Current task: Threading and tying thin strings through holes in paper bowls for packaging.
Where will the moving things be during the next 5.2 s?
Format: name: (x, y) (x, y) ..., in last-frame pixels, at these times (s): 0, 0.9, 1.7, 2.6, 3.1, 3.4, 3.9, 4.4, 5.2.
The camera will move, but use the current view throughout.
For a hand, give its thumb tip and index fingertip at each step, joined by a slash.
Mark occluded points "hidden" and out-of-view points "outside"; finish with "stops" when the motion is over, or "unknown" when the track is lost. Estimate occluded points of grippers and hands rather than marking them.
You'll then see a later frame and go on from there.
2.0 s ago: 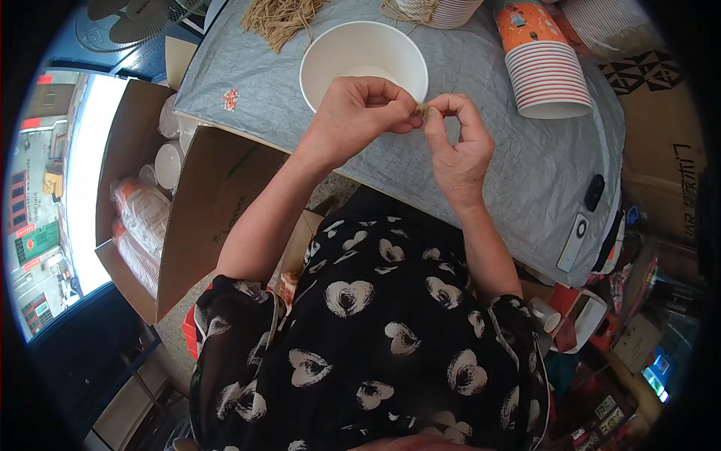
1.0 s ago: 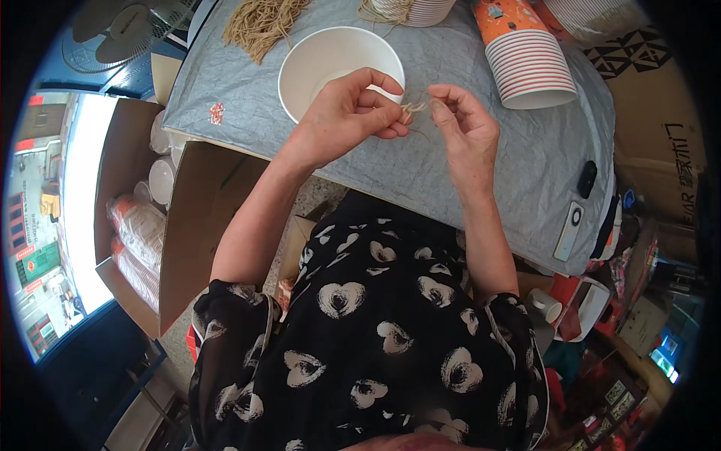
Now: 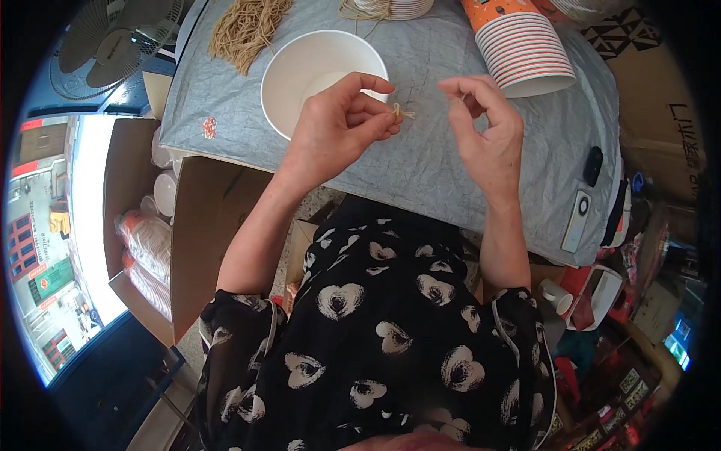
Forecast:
thin twine string: (399, 113) (409, 109) (411, 110) (414, 123) (419, 119) (435, 118) (434, 116) (425, 120) (415, 125)
left hand: (389, 114)/(388, 95) (396, 114)/(391, 91) (392, 119)/(394, 107) (402, 126)/(404, 110) (409, 110)/(418, 107) (420, 118)/(424, 129) (419, 122)/(419, 126) (410, 130)/(411, 119) (403, 131)/(407, 122)
right hand: (444, 96)/(447, 85) (423, 102)/(418, 95) (492, 91)/(476, 74) (429, 120)/(423, 116) (434, 119)/(431, 119) (449, 119)/(445, 116) (449, 109)/(443, 114) (440, 107)/(434, 108) (422, 115)/(417, 123)

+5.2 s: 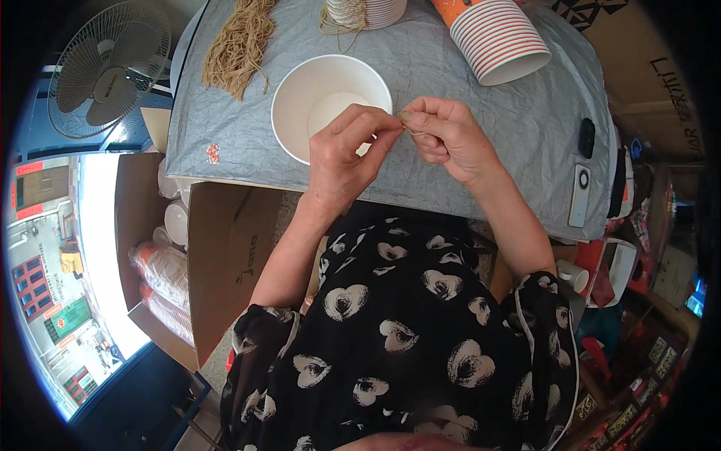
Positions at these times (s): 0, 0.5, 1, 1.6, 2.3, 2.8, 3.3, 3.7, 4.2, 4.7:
left hand: (393, 131)/(395, 122) (389, 122)/(390, 114) (392, 127)/(394, 118) (397, 123)/(397, 119) (399, 127)/(398, 117) (397, 122)/(399, 120) (404, 135)/(405, 124) (403, 134)/(404, 123) (406, 135)/(406, 132) (403, 135)/(403, 133)
right hand: (408, 114)/(405, 122) (413, 134)/(413, 118) (407, 130)/(409, 122) (411, 130)/(411, 126) (412, 125)/(413, 121) (412, 128)/(412, 126) (419, 124)/(411, 127) (422, 120)/(412, 126) (423, 116)/(417, 124) (420, 128)/(413, 127)

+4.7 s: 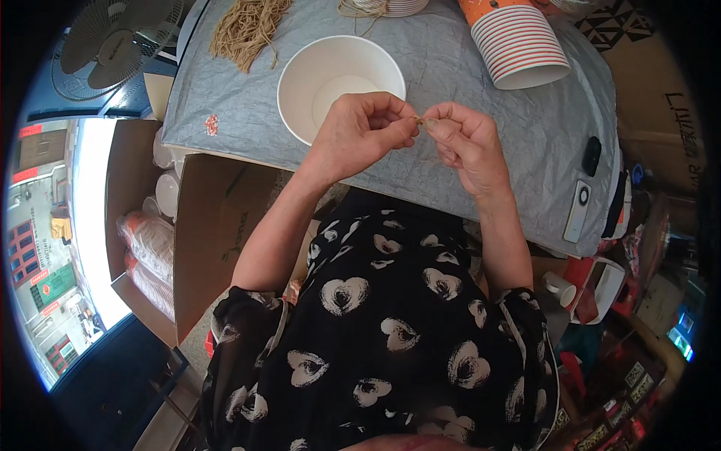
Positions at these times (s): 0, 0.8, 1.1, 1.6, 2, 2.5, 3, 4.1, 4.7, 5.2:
left hand: (414, 125)/(413, 123) (418, 124)/(420, 124) (418, 129)/(417, 125) (415, 129)/(416, 125) (414, 122)/(417, 119) (418, 126)/(420, 121) (417, 123)/(418, 120) (419, 123)/(419, 121) (422, 122)/(426, 115) (422, 126)/(424, 114)
right hand: (431, 121)/(424, 119) (434, 121)/(431, 123) (431, 121)/(426, 121) (426, 129)/(423, 128) (442, 116)/(432, 118) (436, 120)/(429, 122) (432, 117)/(427, 121) (447, 110)/(438, 113) stops

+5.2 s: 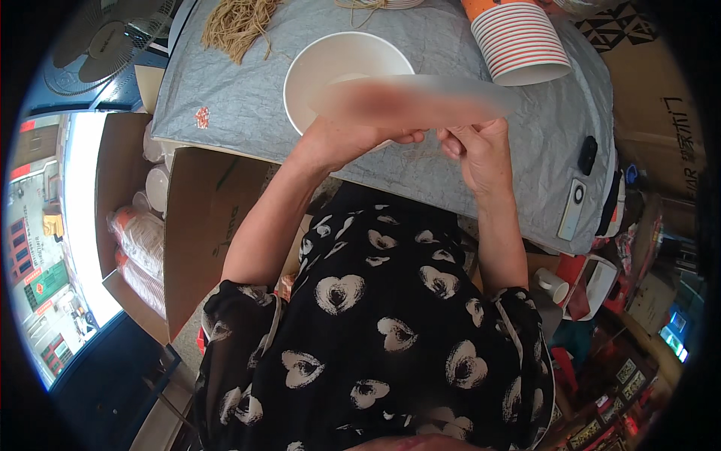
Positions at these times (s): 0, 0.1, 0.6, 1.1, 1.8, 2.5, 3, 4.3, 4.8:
white paper bowl: (349, 87) (349, 87) (349, 87) (349, 87) (359, 86) (357, 82) (357, 82) (381, 81) (372, 104)
thin twine string: hidden hidden hidden (447, 118) (484, 108) (506, 101) (429, 102) (402, 44) (395, 86)
left hand: (420, 121)/(423, 109) (419, 121)/(422, 107) (435, 111)/(436, 109) (428, 131)/(422, 124) (402, 139)/(401, 109) (427, 167)/(424, 166) (402, 181)/(401, 177) (354, 142)/(355, 126) (332, 163)/(340, 153)
right hand: (443, 109)/(434, 109) (446, 107)/(437, 106) (455, 103)/(450, 102) (463, 127)/(462, 125) (539, 126)/(532, 117) (531, 119)/(529, 102) (481, 127)/(491, 105) (425, 46)/(427, 37) (393, 150)/(398, 152)

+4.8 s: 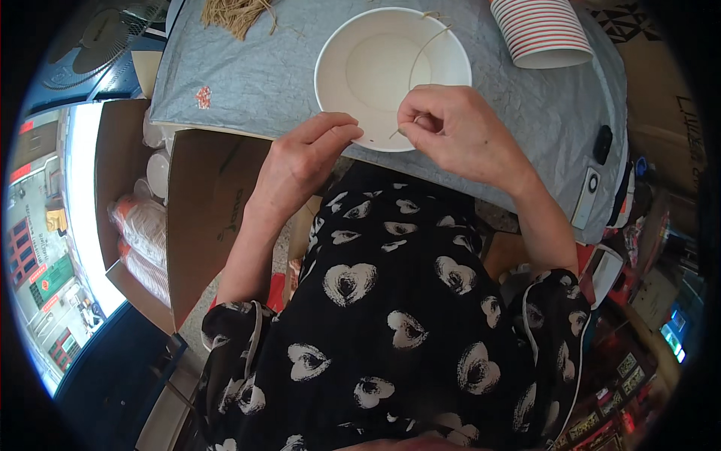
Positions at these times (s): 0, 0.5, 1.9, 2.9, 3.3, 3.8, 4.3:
white paper bowl: (392, 79) (393, 87) (406, 67) (415, 68) (419, 66) (404, 54) (371, 57)
thin twine string: (417, 61) (416, 72) (412, 62) (426, 78) (440, 84) (398, 68) (415, 86)
left hand: (347, 142)/(356, 131) (352, 152)/(360, 143) (387, 131)/(397, 125) (411, 131)/(408, 130) (402, 128)/(409, 131) (393, 80)/(416, 83) (394, 88)/(418, 110)
right hand: (414, 129)/(420, 132) (399, 136)/(405, 138) (438, 112)/(436, 90) (438, 120)/(445, 115) (439, 116)/(444, 111) (431, 121)/(435, 113) (419, 81)/(420, 77)

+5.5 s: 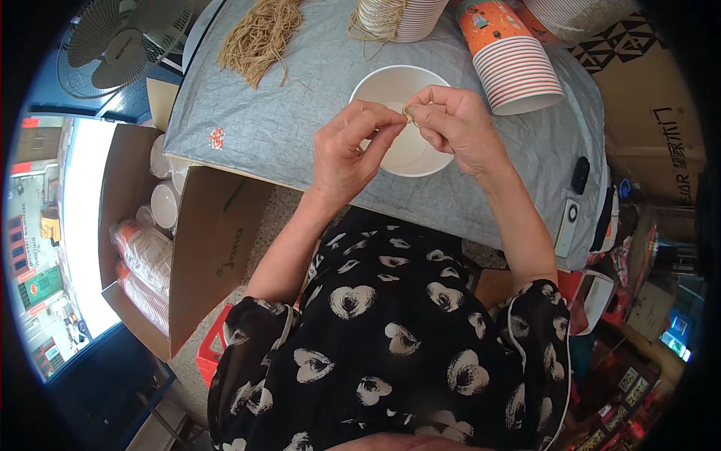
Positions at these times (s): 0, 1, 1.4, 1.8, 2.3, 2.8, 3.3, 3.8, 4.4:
thin twine string: (407, 115) (396, 124) (398, 127) (401, 128) (400, 132) (400, 137) (410, 139) (413, 146) (404, 145)
left hand: (396, 129)/(399, 119) (387, 124)/(388, 116) (391, 132)/(391, 123) (394, 135)/(394, 124) (396, 139)/(394, 131) (393, 137)/(392, 133) (399, 144)/(398, 135) (401, 148)/(402, 143) (397, 148)/(397, 142)
right hand: (412, 110)/(407, 113) (411, 139)/(412, 126) (409, 136)/(412, 129) (410, 137)/(415, 131) (408, 140)/(412, 134) (407, 145)/(409, 140) (414, 139)/(410, 141) (419, 131)/(410, 133) (411, 148)/(409, 145)

